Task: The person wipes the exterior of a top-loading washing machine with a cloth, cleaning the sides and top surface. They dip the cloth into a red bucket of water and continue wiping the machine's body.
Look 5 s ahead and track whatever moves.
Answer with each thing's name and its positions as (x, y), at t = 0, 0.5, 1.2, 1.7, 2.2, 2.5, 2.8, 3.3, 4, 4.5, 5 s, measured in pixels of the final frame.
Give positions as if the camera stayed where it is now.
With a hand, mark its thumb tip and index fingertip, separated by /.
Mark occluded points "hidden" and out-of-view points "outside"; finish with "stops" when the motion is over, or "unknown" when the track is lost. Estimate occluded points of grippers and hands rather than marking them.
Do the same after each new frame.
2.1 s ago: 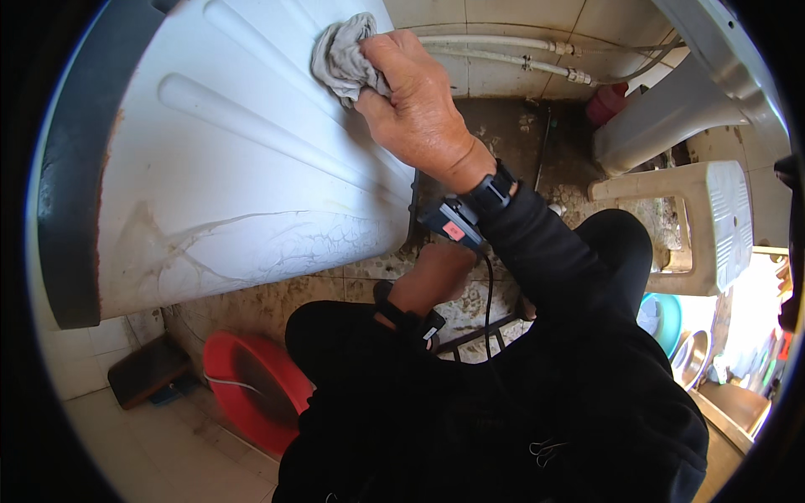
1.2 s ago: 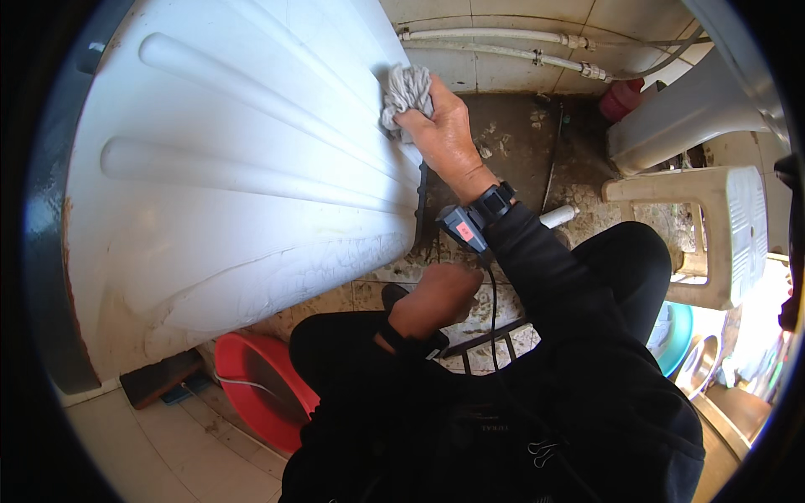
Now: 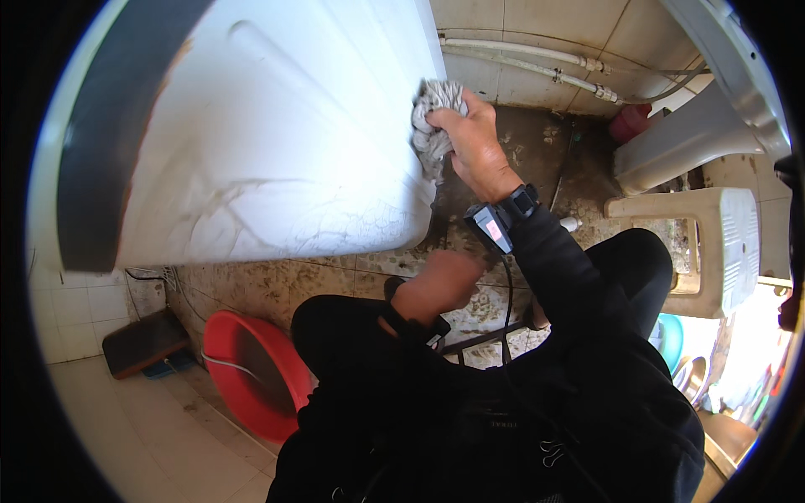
gray cleaning cloth: (435, 116) (421, 172) (399, 171) (439, 193) (450, 172) (419, 134) (433, 163) (469, 132) (467, 215) (467, 225) (443, 232)
left hand: (468, 284)/(473, 275) (460, 290)/(462, 285) (451, 293)/(455, 288) (449, 299)/(442, 290) (455, 296)/(450, 286) (461, 291)/(462, 288) (456, 289)/(460, 285) (471, 234)/(462, 224) (471, 214)/(476, 207) (475, 227)/(475, 223) (452, 228)/(451, 220)
right hand: (428, 110)/(427, 93) (420, 191)/(425, 173) (406, 197)/(411, 174) (439, 201)/(437, 186) (446, 174)/(443, 160) (416, 159)/(421, 137) (431, 178)/(436, 163) (470, 134)/(470, 121) (468, 233)/(459, 184) (471, 236)/(477, 222) (455, 265)/(446, 217)

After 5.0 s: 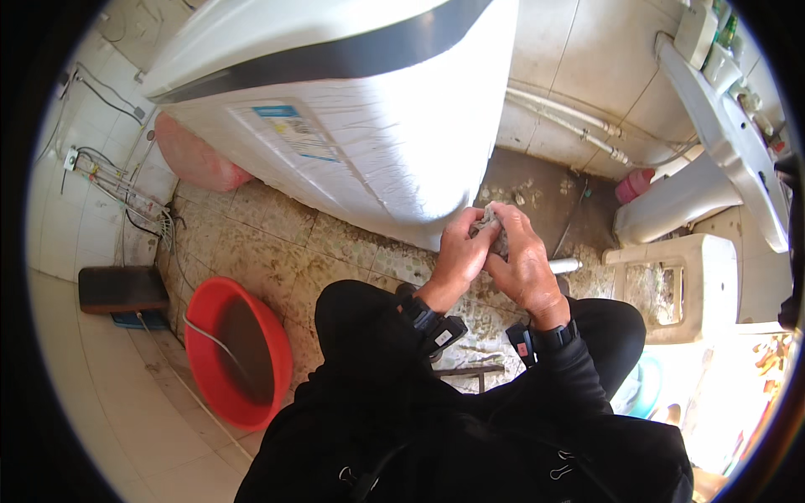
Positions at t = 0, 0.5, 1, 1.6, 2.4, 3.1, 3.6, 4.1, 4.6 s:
gray cleaning cloth: (489, 226) (474, 241) (472, 189) (451, 127) (470, 217) (463, 236) (427, 249) (448, 231) (442, 241)
left hand: (495, 226)/(491, 223) (448, 233)/(444, 225) (401, 220)/(403, 223) (375, 210)/(377, 213) (367, 209)/(372, 215) (362, 210)/(368, 217) (350, 211)/(353, 216) (329, 211)/(337, 216) (422, 235)/(418, 233)
right hand: (497, 252)/(500, 209) (483, 237)/(494, 207) (479, 188)/(497, 167) (446, 129)/(480, 87) (470, 224)/(483, 209) (473, 228)/(477, 222) (447, 239)/(440, 238) (462, 227)/(467, 217) (439, 239)/(442, 232)

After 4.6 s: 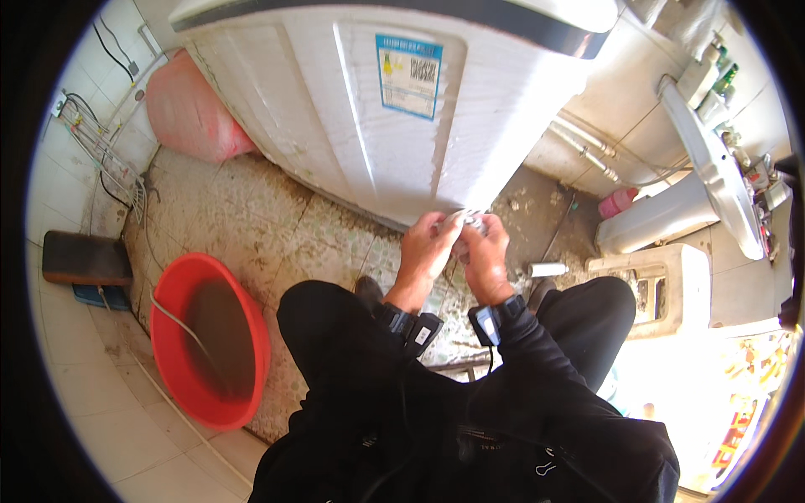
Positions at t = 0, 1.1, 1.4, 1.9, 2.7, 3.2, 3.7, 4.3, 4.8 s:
gray cleaning cloth: (468, 226) (354, 28) (246, 42) (274, 23) outside outside outside (348, 140) (351, 147)
left hand: (453, 217)/(444, 217) (375, 40)/(362, 9) (258, 36)/(236, 24) (288, 25)/(260, 7) outside outside outside (322, 112)/(325, 99) (320, 129)/(322, 119)
right hand: (465, 225)/(466, 219) (514, 246)/(520, 235) (515, 246)/(519, 236) (599, 17)/outside outside outside outside outside outside/(557, 1)

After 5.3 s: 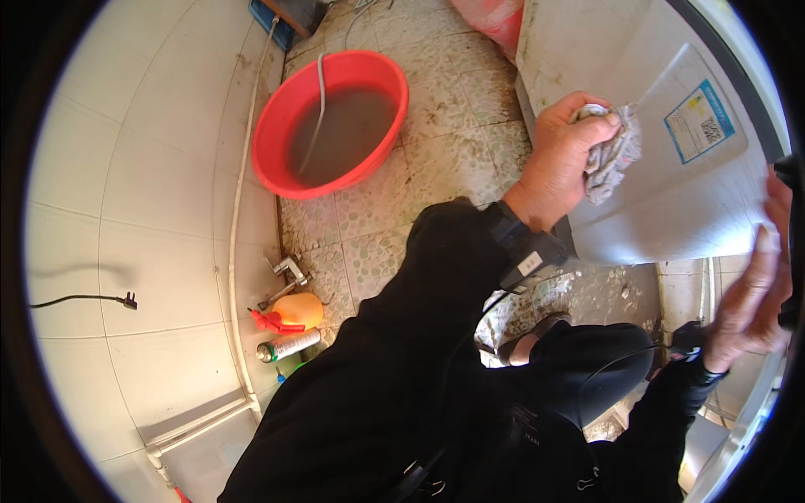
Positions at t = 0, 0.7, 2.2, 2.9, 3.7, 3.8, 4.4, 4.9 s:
gray cleaning cloth: (609, 151) (602, 145) (599, 176) (596, 175) (579, 161) (578, 161) (580, 163) (574, 167)
left hand: (617, 118)/(616, 107) (593, 125)/(608, 133) (598, 141)/(600, 142) (595, 141)/(599, 142) (576, 119)/(575, 125) (577, 119)/(577, 126) (577, 120)/(580, 130) (575, 131)/(581, 138)
right hand: (734, 207)/(746, 172) (609, 162)/(619, 141) (619, 211)/(608, 211) (612, 209)/(604, 209) (676, 184)/(695, 161) (696, 171)/(721, 142) unknown

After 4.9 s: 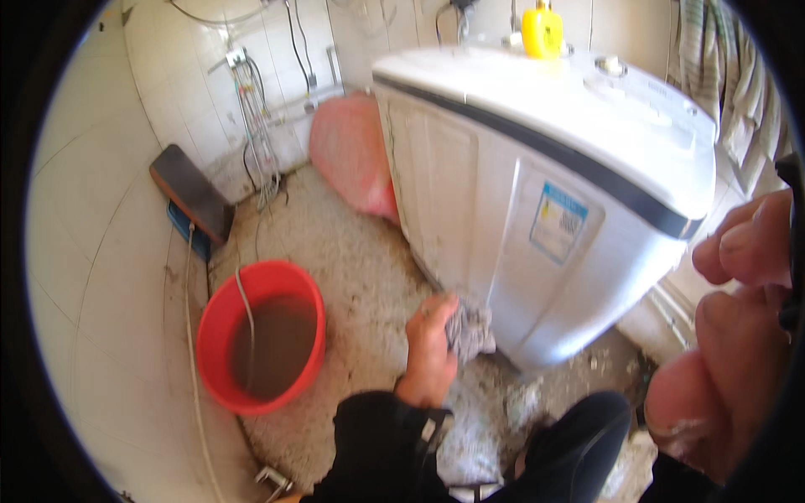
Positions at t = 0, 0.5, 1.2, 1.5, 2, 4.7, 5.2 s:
gray cleaning cloth: (469, 329) (477, 325) (513, 280) (513, 230) (543, 290) (511, 336) (500, 323)
left hand: (457, 301)/(466, 300) (462, 294)/(470, 295) (514, 284)/(508, 243) (527, 235)/(505, 201) (557, 298)/(548, 281) (510, 318)/(502, 315) (494, 303)/(489, 304)
right hand: (642, 360)/(694, 326) (696, 227)/(714, 218) (666, 158)/(679, 171) (669, 158)/(680, 168) (671, 152)/(680, 159) unknown

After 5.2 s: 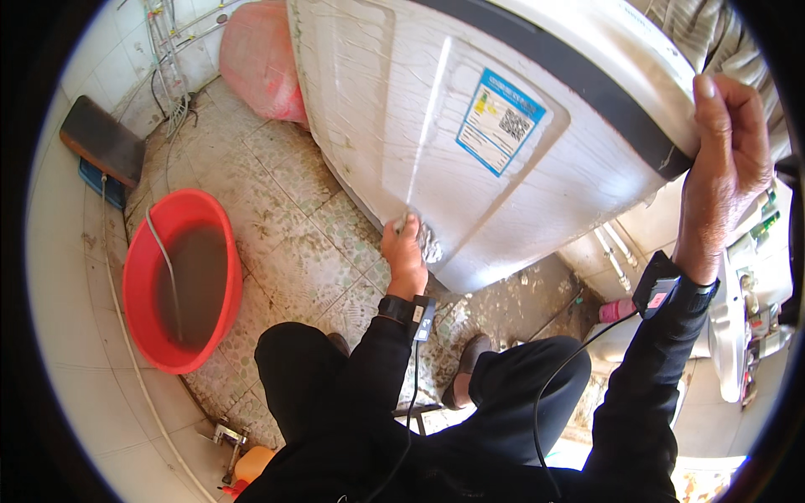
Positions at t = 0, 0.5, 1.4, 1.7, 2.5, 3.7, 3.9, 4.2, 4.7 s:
gray cleaning cloth: (421, 238) (420, 140) (457, 55) (515, 138) (493, 75) (334, 185) (327, 180) (320, 179) (289, 152)
left hand: (414, 215)/(408, 216) (440, 144)/(422, 135) (465, 111)/(459, 66) (504, 170)/(515, 140) (514, 91)/(503, 55) (327, 163)/(334, 154) (323, 161)/(329, 152) (311, 157)/(321, 149) (263, 136)/(279, 124)
right hand: (700, 83)/(702, 80) (712, 95)/(710, 100) (707, 90)/(709, 106) (703, 87)/(706, 99) (688, 79)/(697, 95) unknown

